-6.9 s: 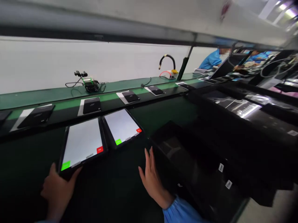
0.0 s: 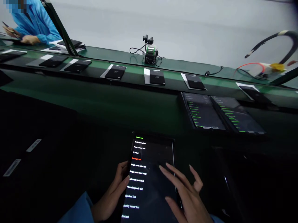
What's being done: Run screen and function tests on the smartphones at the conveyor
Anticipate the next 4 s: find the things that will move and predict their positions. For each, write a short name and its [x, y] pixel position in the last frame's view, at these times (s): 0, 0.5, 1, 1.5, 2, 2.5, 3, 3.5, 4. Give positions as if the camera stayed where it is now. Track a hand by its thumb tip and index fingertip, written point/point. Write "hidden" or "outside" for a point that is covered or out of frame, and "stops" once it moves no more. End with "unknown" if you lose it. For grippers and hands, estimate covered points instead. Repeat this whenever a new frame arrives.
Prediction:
black tablet with clear film: [150, 181] [150, 180] [150, 180] [151, 182] [148, 181] [147, 180] [145, 182] stops
left hand: [126, 171]/[128, 162] [126, 172]/[129, 162] [127, 171]/[128, 162] [128, 170]/[129, 162] [123, 165]/[125, 159] [124, 165]/[124, 162] [122, 165]/[123, 162] [121, 164]/[122, 161] [116, 163]/[121, 160]
right hand: [167, 191]/[162, 170] [170, 187]/[166, 166] [169, 184]/[165, 166] [176, 185]/[173, 168] [171, 184]/[172, 167] [172, 178]/[174, 162] [164, 203]/[167, 187] outside unknown

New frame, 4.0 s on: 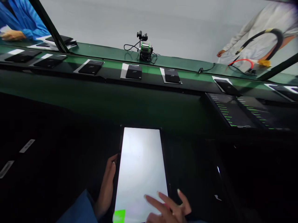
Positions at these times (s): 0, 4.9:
black tablet with clear film: [142, 175] [147, 170]
left hand: [114, 159]/[119, 157] [122, 160]/[117, 154]

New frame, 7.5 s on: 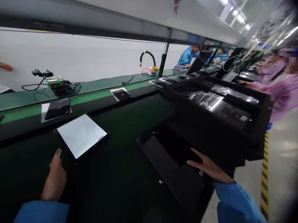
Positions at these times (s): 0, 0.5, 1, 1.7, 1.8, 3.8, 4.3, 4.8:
black tablet with clear film: [171, 164] [121, 191] outside outside outside outside outside outside
right hand: [189, 158]/[189, 147] [148, 204]/[145, 174] [109, 180]/[108, 164] [110, 183]/[109, 170] [107, 189]/[109, 169] unknown

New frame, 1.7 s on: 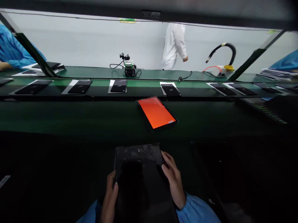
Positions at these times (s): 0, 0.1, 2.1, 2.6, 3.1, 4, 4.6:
black tablet with clear film: [142, 187] [141, 186] [143, 194] stops

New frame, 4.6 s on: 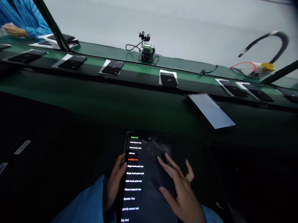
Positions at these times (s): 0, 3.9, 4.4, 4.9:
black tablet with clear film: [149, 180] [149, 186] [149, 187] [148, 182]

